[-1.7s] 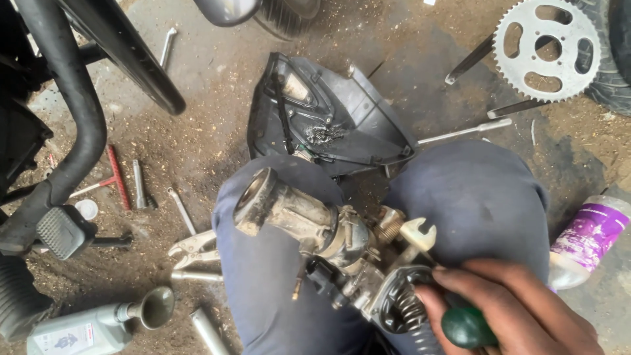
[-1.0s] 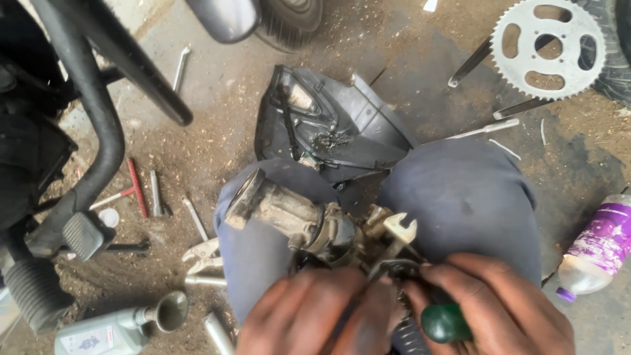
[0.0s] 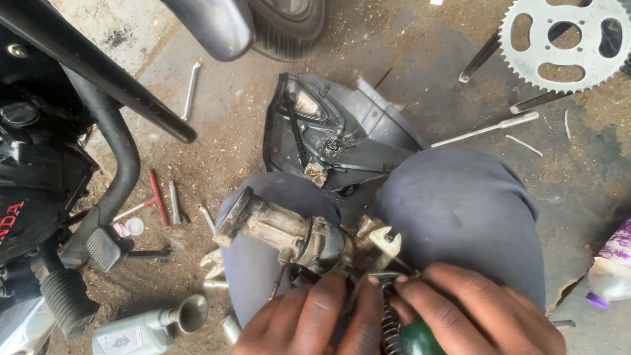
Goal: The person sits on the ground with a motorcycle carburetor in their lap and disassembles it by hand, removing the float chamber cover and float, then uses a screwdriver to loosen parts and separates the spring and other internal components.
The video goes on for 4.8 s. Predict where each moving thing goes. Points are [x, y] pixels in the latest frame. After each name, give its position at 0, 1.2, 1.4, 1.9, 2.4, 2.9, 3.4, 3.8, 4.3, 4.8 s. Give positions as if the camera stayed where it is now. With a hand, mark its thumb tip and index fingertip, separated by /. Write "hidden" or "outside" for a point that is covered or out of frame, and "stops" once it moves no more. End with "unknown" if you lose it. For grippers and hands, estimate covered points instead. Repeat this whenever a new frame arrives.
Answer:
metal carburetor: [320, 249] [318, 242] [319, 241] [322, 244] [321, 248] [325, 244] [320, 244] [319, 245] [313, 242] [316, 237]
long coil spring: [390, 325] [399, 326] [396, 329] [398, 329] [400, 329] [403, 329] [399, 334] [419, 346] [422, 345] [405, 337]
left hand: [373, 320]/[365, 280] [380, 303]/[383, 271] [379, 301]/[384, 268] [399, 303]/[404, 282] [403, 297]/[400, 271] [395, 298]/[397, 264] [395, 295]/[402, 260] [405, 304]/[417, 281] [407, 312]/[415, 290] [407, 304]/[421, 274]
right hand: [412, 315]/[415, 285] [408, 302]/[423, 293] [406, 301]/[424, 290] [417, 307]/[431, 292] [422, 311]/[433, 296] [410, 298]/[427, 292] [429, 346]/[425, 316] [436, 344]/[426, 309] [433, 349]/[426, 311] [417, 345]/[411, 309]

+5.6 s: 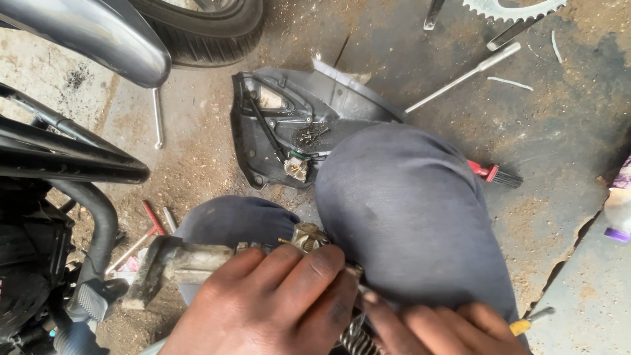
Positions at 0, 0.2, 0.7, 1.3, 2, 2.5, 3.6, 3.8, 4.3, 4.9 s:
metal carburetor: [251, 258] [249, 257] [286, 256] [298, 255] [308, 256] [299, 243] [300, 235] [311, 227] [313, 219] [309, 223]
long coil spring: [358, 340] [363, 338] [364, 326] [371, 328] [383, 326] [431, 302] [370, 351] [374, 348] [379, 343] [387, 345]
green-handled screwdriver: hidden hidden hidden [414, 344] [440, 339] hidden hidden hidden hidden outside
left hand: [328, 310]/[342, 275] [330, 319]/[341, 278] [299, 318]/[298, 296] [308, 336]/[318, 292] [300, 322]/[304, 305] [285, 354]/[290, 321] [290, 346]/[280, 320] [290, 341]/[279, 319] outside/[292, 333] outside/[305, 340]
right hand: [394, 341]/[385, 304] [405, 347]/[397, 317] [416, 334]/[399, 290] [412, 331]/[390, 274] [448, 332]/[427, 280] [501, 293]/[491, 287] outside/[403, 314] [368, 352]/[359, 316] [374, 347]/[371, 306] [358, 344]/[363, 321]

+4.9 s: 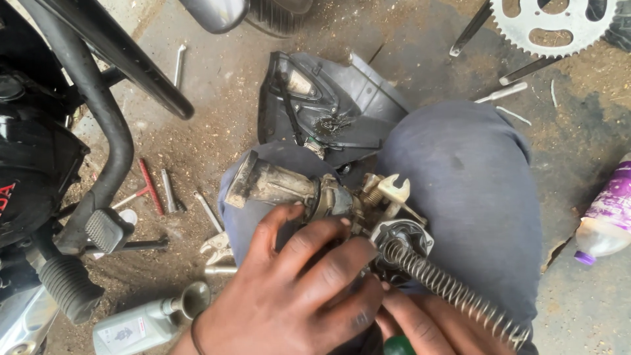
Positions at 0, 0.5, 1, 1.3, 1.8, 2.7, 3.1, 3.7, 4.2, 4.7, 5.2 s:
metal carburetor: [333, 205] [328, 202] [333, 202] [333, 201] [330, 200] [329, 207] [333, 217] [291, 239] stops
long coil spring: [456, 294] [455, 278] [479, 279] [483, 289] [487, 285] [486, 308] [479, 331] [418, 295] [398, 332] stops
green-handled screwdriver: [398, 347] [409, 347] [404, 344] [422, 341] [430, 331] [439, 322] [446, 327] outside outside outside outside
left hand: [360, 321]/[370, 288] [367, 314]/[370, 292] [358, 301]/[372, 287] [349, 281]/[364, 277] [348, 294]/[364, 276] [339, 288]/[369, 256] [346, 299]/[373, 254] outside outside outside outside
right hand: [388, 314]/[397, 292] [394, 316]/[405, 288] [389, 315]/[397, 294] [406, 315]/[413, 290] [428, 324]/[425, 286] [446, 335]/[436, 263] [449, 327]/[450, 262] [485, 341]/[504, 333] outside outside outside

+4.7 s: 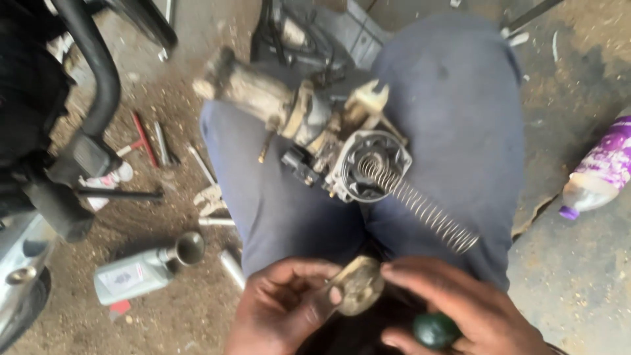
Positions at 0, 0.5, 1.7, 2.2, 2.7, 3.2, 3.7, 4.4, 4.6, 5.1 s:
metal carburetor: [314, 128] [314, 128] [314, 128] [314, 128] [314, 128] [314, 128] [314, 128] [285, 140] [317, 146] [329, 151]
long coil spring: [418, 204] [418, 204] [418, 204] [418, 204] [418, 204] [444, 240] [408, 201] [402, 191] [392, 186] hidden
round metal carburetor cover: [358, 286] [419, 291] [478, 292] [485, 303] [530, 313] [519, 274] [459, 215] [438, 206] [415, 205] [395, 190]
green-handled screwdriver: [434, 329] [488, 324] [523, 324] [535, 322] [554, 321] [590, 318] [503, 221] [481, 226] [471, 211] [449, 200]
left hand: [332, 299]/[336, 278] [357, 296]/[384, 293] unknown
right hand: [390, 340]/[388, 275] [483, 319]/[467, 277] [561, 295]/[511, 252] [503, 312]/[489, 273] [532, 310]/[517, 270] [482, 314]/[545, 248] [458, 292]/[475, 170] [439, 256]/[423, 201] [456, 233]/[402, 208] [450, 214]/[382, 197]

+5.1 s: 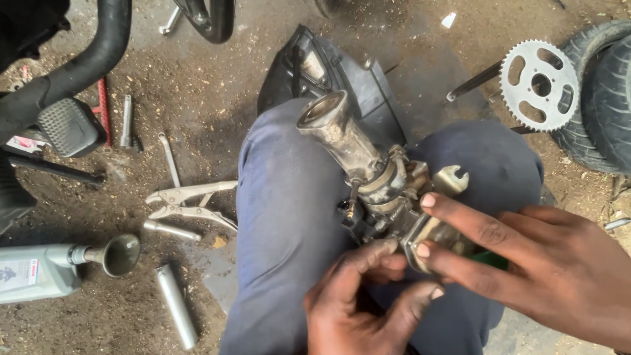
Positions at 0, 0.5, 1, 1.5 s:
metal carburetor: [383, 192] [390, 192] [372, 193] [326, 183]
round metal carburetor cover: [434, 242] [439, 241] [422, 237] [383, 239]
green-handled screwdriver: [488, 261] [492, 260] [478, 275] [474, 275]
left hand: [432, 287]/[394, 243] [428, 272]/[399, 234] [429, 255]/[393, 229] [380, 257]/[352, 233]
right hand: [479, 273]/[426, 246] [475, 276]/[430, 258] [456, 282]/[442, 234] [432, 267]/[451, 223]

